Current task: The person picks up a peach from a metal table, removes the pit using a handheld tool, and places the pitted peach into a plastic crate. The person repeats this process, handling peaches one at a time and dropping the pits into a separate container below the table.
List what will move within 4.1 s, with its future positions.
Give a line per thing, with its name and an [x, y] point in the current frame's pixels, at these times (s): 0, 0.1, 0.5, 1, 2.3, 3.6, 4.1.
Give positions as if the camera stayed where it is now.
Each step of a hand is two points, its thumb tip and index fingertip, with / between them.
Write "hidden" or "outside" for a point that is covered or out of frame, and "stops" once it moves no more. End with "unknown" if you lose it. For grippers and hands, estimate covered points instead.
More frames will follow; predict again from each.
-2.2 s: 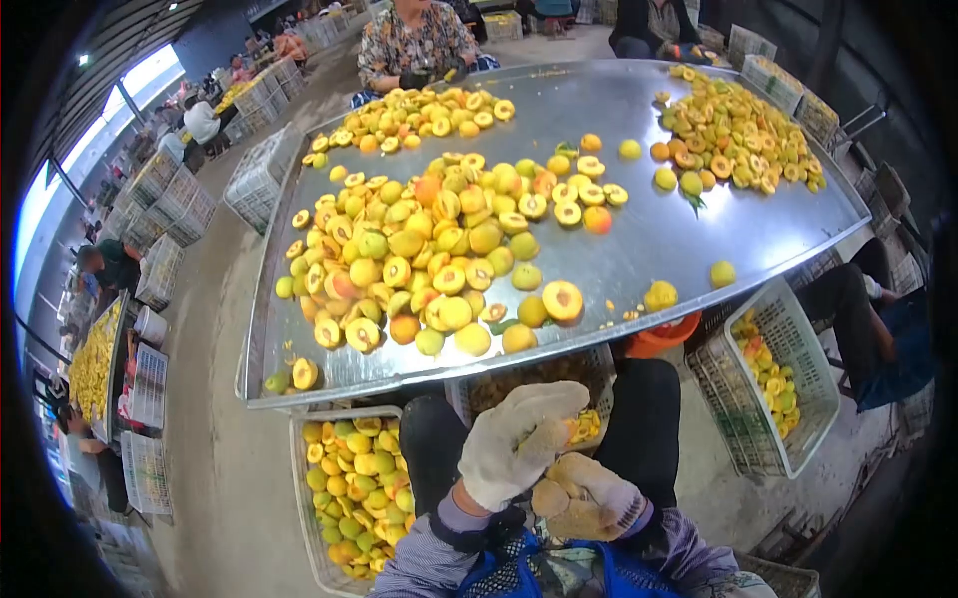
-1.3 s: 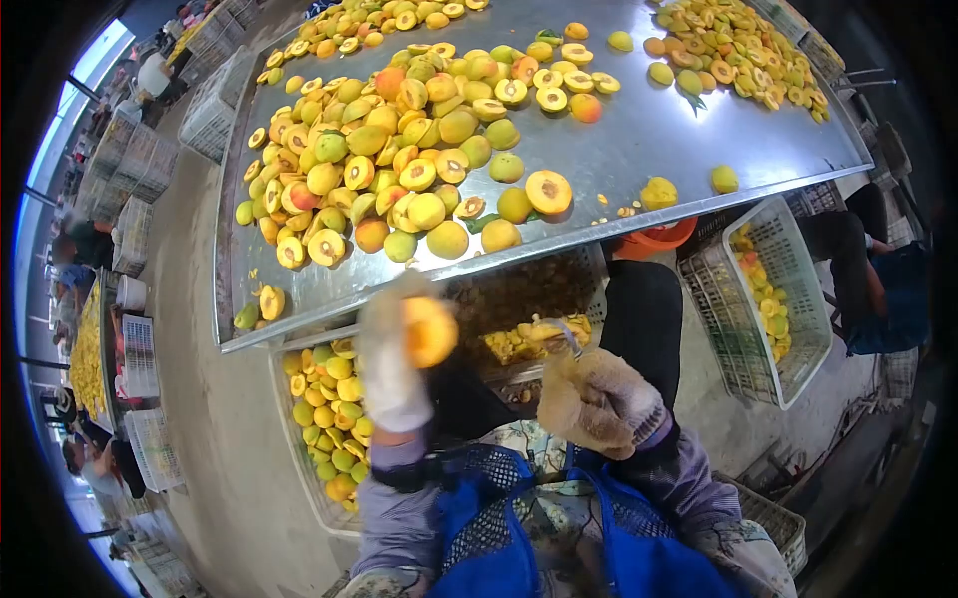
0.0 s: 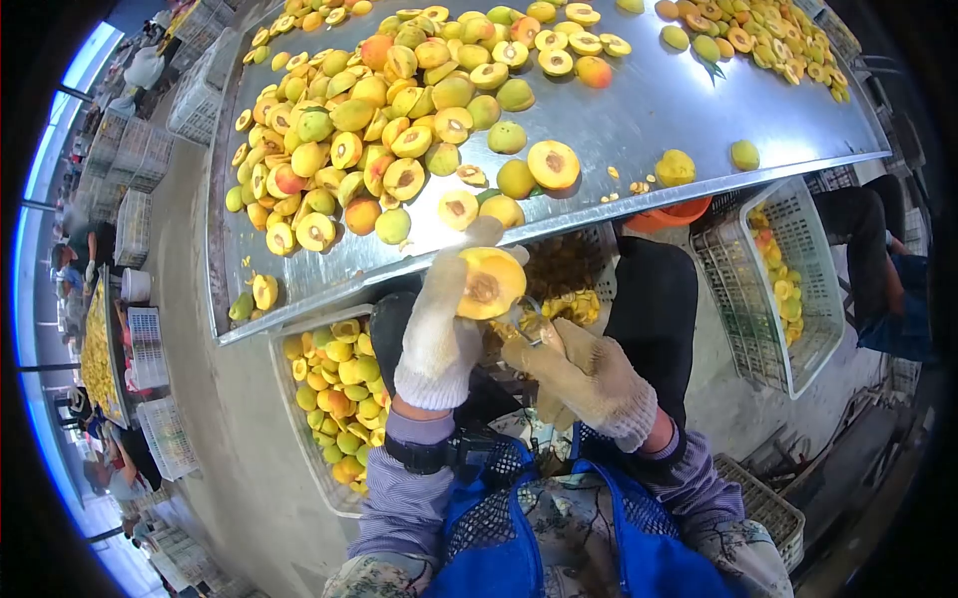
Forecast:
metal loop pitting tool: [531, 323] [530, 326] [534, 342] [558, 364] [576, 377] [545, 307] [547, 346]
large yellow peach half: [488, 283] [496, 296] [520, 327] [544, 339] [603, 347] hidden hidden
pale yellow peach half: [458, 209] [458, 209] [458, 209] [458, 209] [458, 209] [521, 280] [554, 316]
left hand: [453, 263]/[489, 236] [441, 266]/[494, 240] [473, 297]/[511, 257] [539, 334]/[526, 263] [602, 337]/[611, 286] [481, 230]/[523, 218] [520, 267]/[562, 259]
right hand: [528, 358]/[527, 365] [523, 367]/[524, 367] [527, 390]/[523, 371] [553, 388]/[538, 424] [594, 372]/[568, 415] [529, 343]/[531, 347] [537, 372]/[532, 396]

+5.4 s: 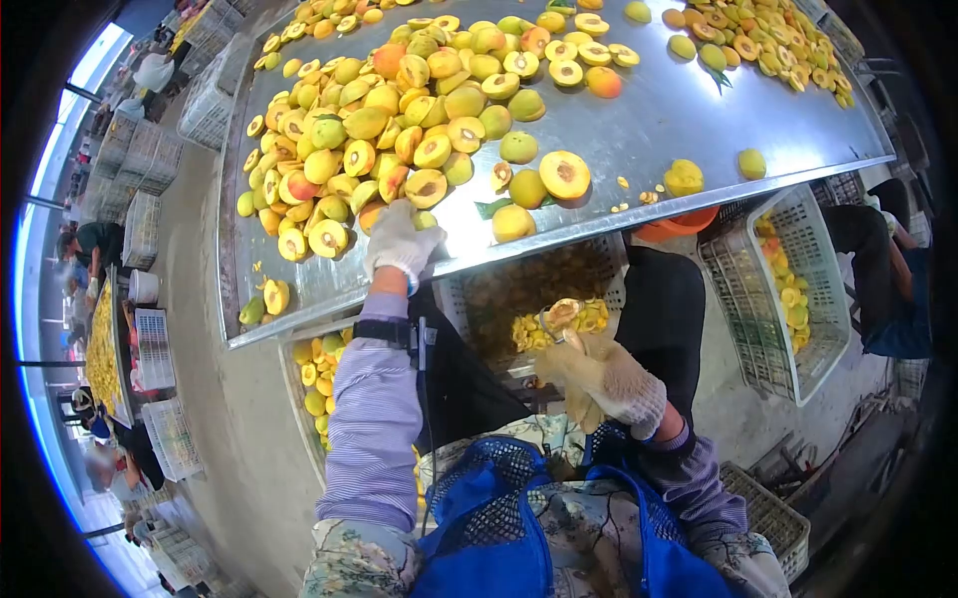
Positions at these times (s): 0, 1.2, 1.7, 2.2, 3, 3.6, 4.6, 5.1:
metal loop pitting tool: [566, 329] [548, 348] [565, 360] [598, 322] [559, 352] [578, 382] [610, 356] [569, 329]
small greenish peach half: [421, 224] [531, 326] [553, 342] [553, 322] [540, 328] [586, 357] [460, 327] hidden
left hand: [436, 228]/[411, 216] [493, 269]/[552, 273] [568, 288]/[587, 291] [565, 304]/[554, 254] [515, 291]/[532, 249] [599, 324]/[609, 316] [437, 296]/[469, 280] [453, 213]/[422, 190]
right hand: [555, 354]/[550, 373] [540, 405]/[533, 380] [554, 420]/[542, 401] [576, 351]/[566, 347] [544, 378]/[554, 369] [573, 404]/[546, 426] [632, 371]/[596, 401] [571, 349]/[548, 367]

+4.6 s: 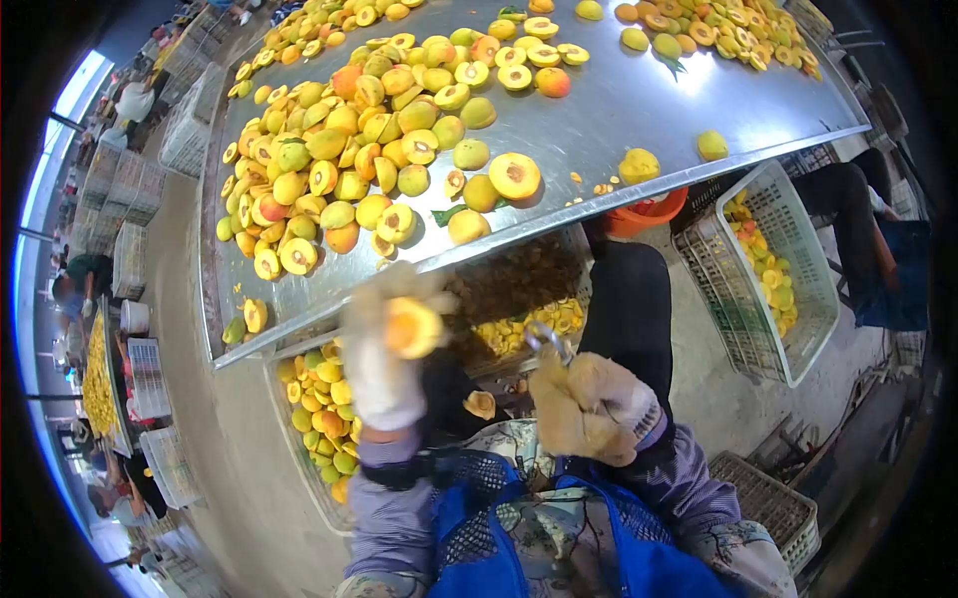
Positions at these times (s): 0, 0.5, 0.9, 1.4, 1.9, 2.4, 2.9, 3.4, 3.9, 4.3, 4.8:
metal loop pitting tool: [546, 342] [516, 322] [495, 326] [487, 344] [500, 355] [553, 312] [504, 361] [529, 375] [532, 382] [530, 392] [529, 404]
yellow-green peach half: [395, 223] [380, 211] [384, 238] [462, 314] [496, 321] [488, 346] [485, 336] [502, 340] [507, 332] [517, 343] [531, 358]
left hand: [378, 295]/[413, 281] [410, 222]/[380, 203] [398, 236]/[393, 212] [397, 277]/[452, 248] [483, 313]/[491, 269] [495, 361]/[494, 294] [433, 320]/[466, 273] [504, 355]/[488, 273] [549, 331]/[550, 290] [554, 341]/[554, 290] [572, 349]/[585, 307]
right hand: [572, 356]/[536, 388] [518, 341]/[500, 362] [473, 355]/[482, 363] [479, 402]/[468, 374] [481, 393]/[484, 399] [524, 352]/[515, 346] [482, 400]/[501, 374] [511, 401]/[498, 418] [535, 379]/[522, 422] [542, 372]/[526, 413] [560, 375]/[549, 423]

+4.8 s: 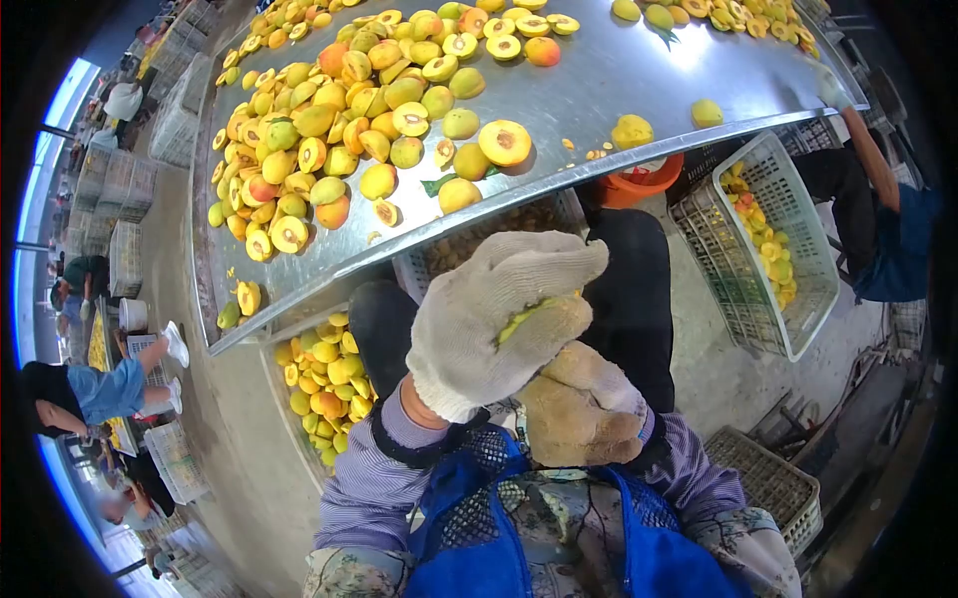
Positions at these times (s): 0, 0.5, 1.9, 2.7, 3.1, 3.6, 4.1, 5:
metal loop pitting tool: [523, 370] [522, 381] [445, 320] [453, 321] [456, 322] [490, 309] [519, 275] [514, 299]
golden peach half: [460, 197] [460, 197] [460, 197] [460, 197] [460, 197] [460, 197] [449, 178] [499, 270]
left hand: [566, 305]/[578, 262] [505, 261]/[556, 255] [397, 424]/[380, 409] [449, 332]/[454, 297] [384, 319]/[381, 290] [420, 185]/[412, 176] [447, 171]/[438, 152] [462, 243]/[484, 205]
right hand: [555, 337]/[545, 388] [538, 413]/[515, 409] [465, 328]/[448, 342] [481, 339]/[491, 341] [455, 353]/[452, 349] [476, 336]/[482, 342] [499, 296]/[508, 308] [499, 327]/[509, 327]

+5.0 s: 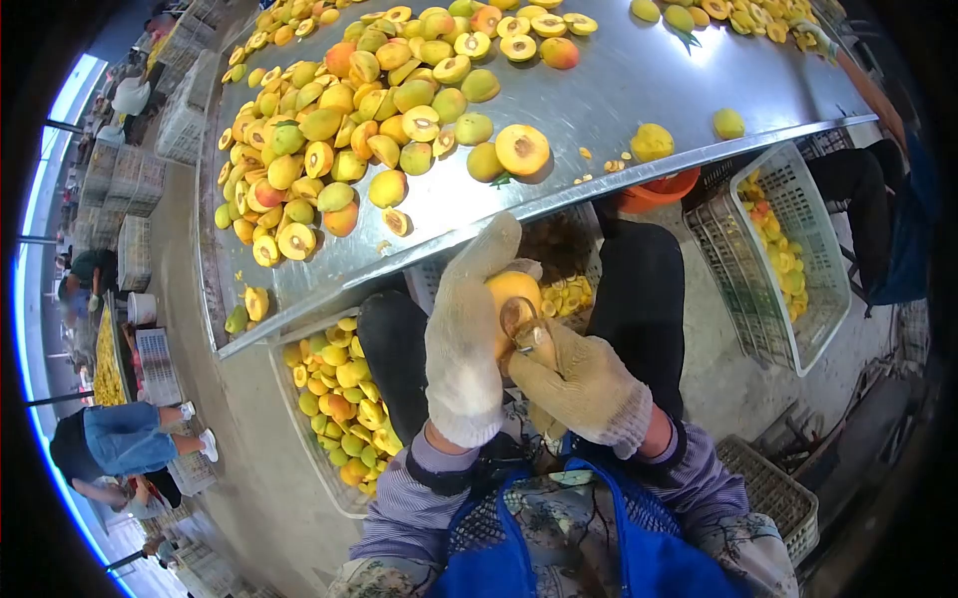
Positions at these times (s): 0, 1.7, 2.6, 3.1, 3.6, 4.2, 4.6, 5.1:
metal loop pitting tool: [527, 330] hidden [548, 384] [545, 315] [543, 269] [500, 299] [450, 395] [486, 388]
golden peach half: [512, 303] [555, 350] [576, 363] [552, 336] [379, 309] hidden hidden hidden
left hand: [474, 286]/[498, 233] [559, 340]/[587, 291] [567, 355]/[596, 307] [529, 274]/[596, 288] [363, 312]/[364, 281] [418, 432]/[401, 421] [347, 404]/[346, 373] [468, 415]/[463, 389]
right hand: [511, 360]/[521, 357] [581, 403]/[537, 414] [572, 390]/[526, 400] [586, 343]/[603, 376] [568, 324]/[543, 298] [529, 354]/[501, 309] [465, 416]/[474, 430] [480, 414]/[483, 420]

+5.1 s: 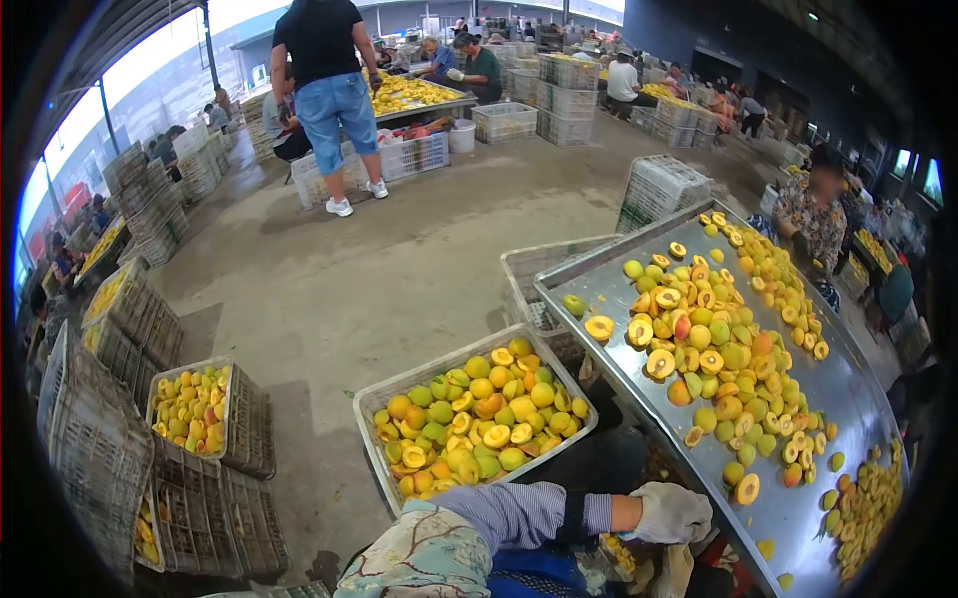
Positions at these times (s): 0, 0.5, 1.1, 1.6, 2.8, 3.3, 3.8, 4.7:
metal loop pitting tool: [694, 538] [699, 552] [726, 558] hidden hidden hidden [688, 535] [685, 555]
olive-yellow peach half: [733, 472] [733, 472] [733, 472] hidden [718, 528] [707, 506] [703, 506] [734, 527]
left hand: [691, 537]/[693, 528] [695, 500]/[711, 479] [719, 475]/[717, 461] [737, 478]/[742, 467] [720, 544]/[736, 528] [714, 519]/[723, 510] [716, 475]/[719, 489] [749, 524]/[742, 529]
right hand: [672, 544]/[652, 548] [687, 555]/[662, 564] [719, 558]/[701, 561] [720, 541]/[700, 544] [706, 552]/[706, 534] [696, 539]/[685, 529] [665, 551]/[667, 537] [674, 560]/[662, 553]

